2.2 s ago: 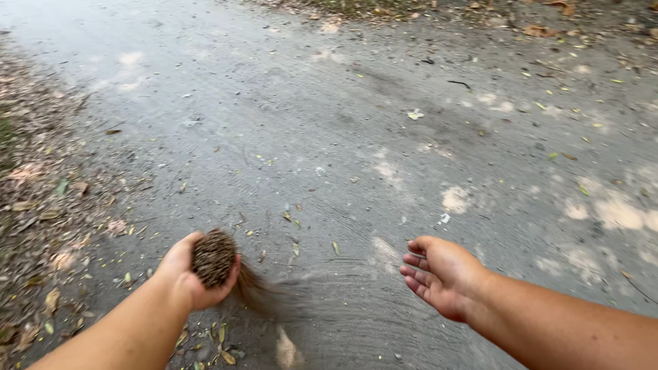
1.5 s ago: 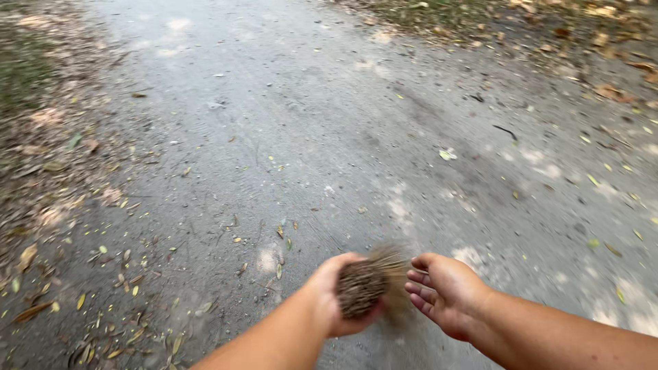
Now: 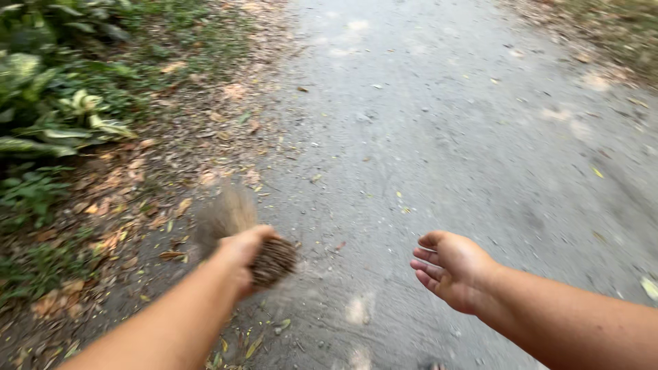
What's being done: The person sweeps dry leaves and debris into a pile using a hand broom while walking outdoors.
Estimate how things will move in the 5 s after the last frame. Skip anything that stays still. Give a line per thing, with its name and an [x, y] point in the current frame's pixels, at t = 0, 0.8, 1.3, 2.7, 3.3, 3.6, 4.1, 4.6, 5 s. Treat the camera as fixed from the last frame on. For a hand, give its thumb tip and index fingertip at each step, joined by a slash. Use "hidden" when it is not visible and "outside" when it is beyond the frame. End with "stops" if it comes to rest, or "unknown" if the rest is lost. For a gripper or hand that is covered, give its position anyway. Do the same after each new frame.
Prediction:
brown stick hand broom: [247, 238] [289, 229] [361, 167] [380, 147] [303, 114] [401, 83] [294, 111] [317, 55] [348, 62]
left hand: [275, 231]/[277, 240] [253, 204]/[277, 213] [350, 155]/[360, 159] [366, 129]/[376, 131] [319, 104]/[327, 107] [398, 75]/[407, 77] [262, 96]/[283, 101] [318, 47]/[323, 49] [333, 56]/[341, 55]
right hand: [427, 240]/[419, 246] [418, 168]/[414, 177] [394, 154]/[395, 162] [408, 130]/[419, 147] [424, 104]/[427, 118] [441, 89]/[443, 104] [397, 71]/[401, 85] [370, 39]/[368, 53] [375, 26]/[374, 39]

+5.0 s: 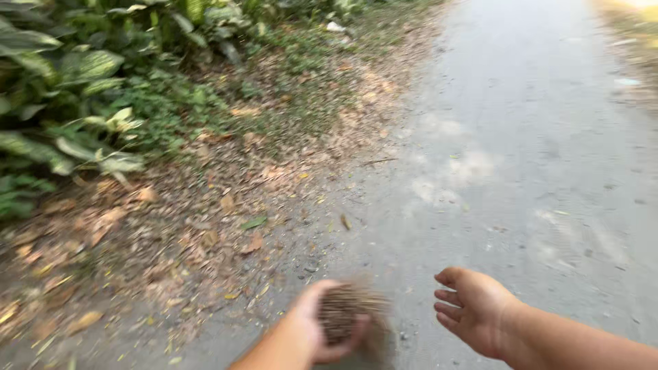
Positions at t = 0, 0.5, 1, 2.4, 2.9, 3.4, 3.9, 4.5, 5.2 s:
brown stick hand broom: [356, 317] [254, 257] [367, 246] [299, 192] [294, 163] [242, 189] [183, 169] [144, 239] [205, 238]
left hand: [339, 283]/[350, 294] [285, 247]/[288, 252] [352, 222]/[366, 230] [262, 180]/[292, 182] [300, 153]/[306, 160] [207, 179]/[235, 182] [198, 157]/[204, 164] [100, 231]/[123, 234] [173, 235]/[196, 242]
right hand: [444, 277]/[438, 282] [426, 237]/[422, 246] [417, 221]/[412, 231] [399, 149]/[398, 159] [363, 155]/[361, 165] [330, 156]/[328, 165] [279, 156]/[279, 164] [266, 152]/[268, 160] [240, 164]/[240, 172]

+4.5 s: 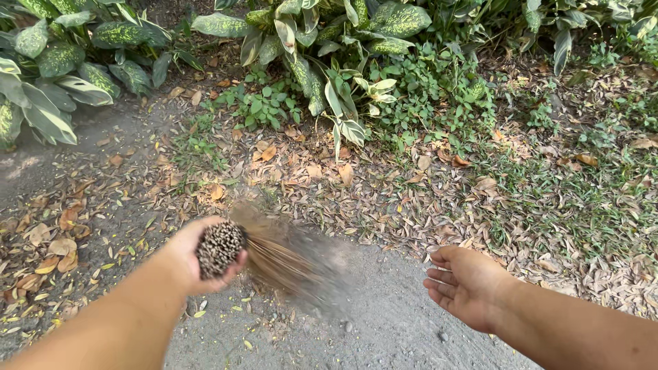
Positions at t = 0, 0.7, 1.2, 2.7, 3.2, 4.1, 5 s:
brown stick hand broom: [250, 253] [281, 318] [245, 220] [449, 190] [304, 146] [230, 170] [173, 170]
left hand: [225, 221]/[238, 237] [258, 289]/[271, 313] [288, 233]/[289, 243] [440, 164]/[459, 182] [320, 137]/[330, 144] [213, 145]/[220, 153] [155, 145]/[167, 157]
right hand: [438, 254]/[433, 262] [394, 243]/[388, 248] [432, 246]/[425, 253] [477, 189]/[474, 205] [464, 184]/[462, 200] [379, 168]/[383, 186] [323, 143]/[330, 160]

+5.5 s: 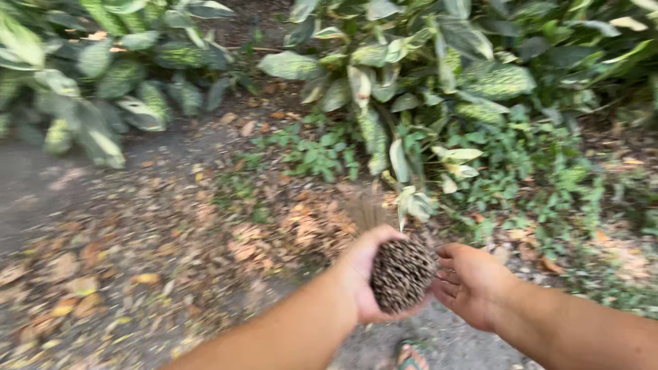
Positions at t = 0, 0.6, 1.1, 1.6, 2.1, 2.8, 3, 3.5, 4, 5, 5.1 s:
brown stick hand broom: [394, 259] [301, 224] [374, 189] [302, 211] [293, 180] [307, 171] [273, 154] [348, 170] [273, 146] [223, 187] [231, 194]
left hand: [401, 234]/[415, 249] [270, 203]/[290, 208] [377, 171]/[386, 179] [277, 191]/[297, 197] [318, 162]/[324, 167] [295, 167]/[307, 168] [299, 150]/[309, 152] [310, 167]/[331, 160] [291, 137]/[301, 143] [218, 184]/[230, 193] [215, 190]/[234, 199]
right hand: [443, 251]/[434, 260] [459, 219]/[458, 231] [430, 197]/[428, 213] [422, 201]/[419, 216] [372, 175]/[370, 190] [388, 125]/[391, 143] [369, 125]/[371, 141] [357, 116]/[360, 133] [331, 116]/[334, 132] [266, 145]/[272, 161] [262, 148]/[268, 163]

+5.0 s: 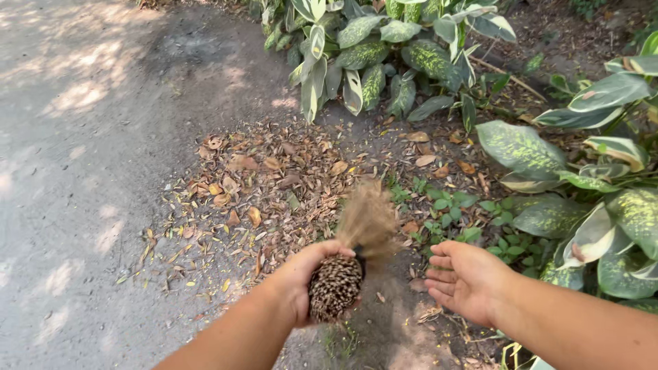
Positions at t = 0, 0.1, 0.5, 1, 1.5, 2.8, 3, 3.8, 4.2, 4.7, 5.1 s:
brown stick hand broom: [350, 259] [347, 274] [269, 248] [290, 259] [197, 190] [146, 136] [182, 165] [81, 116] [38, 175] [145, 154] [115, 121]
left hand: [348, 253]/[351, 269] [339, 258]/[345, 281] [266, 221]/[267, 236] [278, 244]/[284, 261] [202, 199]/[205, 213] [141, 131]/[153, 140] [176, 153]/[185, 151] [75, 106]/[90, 120] [36, 165]/[52, 172] [158, 140]/[161, 148] [104, 115]/[115, 132]
right hand: [435, 249]/[428, 262] [428, 246]/[422, 259] [397, 240]/[393, 253] [357, 205]/[356, 220] [307, 183]/[312, 197] [231, 98]/[238, 115] [223, 92]/[230, 109] [177, 95]/[186, 111] [164, 91]/[171, 106] [205, 112]/[210, 127] [194, 116]/[197, 130]

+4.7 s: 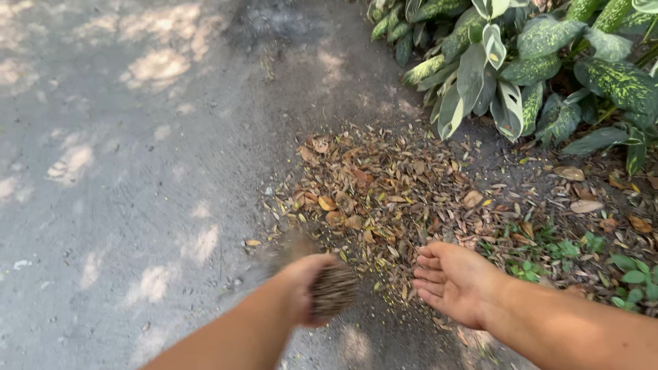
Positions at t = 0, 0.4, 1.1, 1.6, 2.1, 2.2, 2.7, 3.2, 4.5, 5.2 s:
brown stick hand broom: [319, 280] [325, 273] [375, 302] [237, 209] [230, 230] [265, 222] [270, 178] [299, 218] [405, 231] [421, 341]
left hand: [338, 261]/[340, 275] [315, 265]/[317, 286] [376, 274]/[387, 291] [250, 191]/[255, 208] [238, 204]/[246, 213] [273, 203]/[277, 214] [268, 170]/[267, 187] [314, 202]/[317, 214] [410, 218]/[398, 236] [462, 354]/[451, 362]
right hand: [425, 248]/[415, 260] [410, 254]/[400, 266] [428, 275]/[416, 288] [390, 205]/[380, 216] [374, 184]/[366, 197] [370, 185]/[363, 197] [377, 178]/[371, 190] [391, 184]/[383, 198] [470, 272]/[454, 279] outside

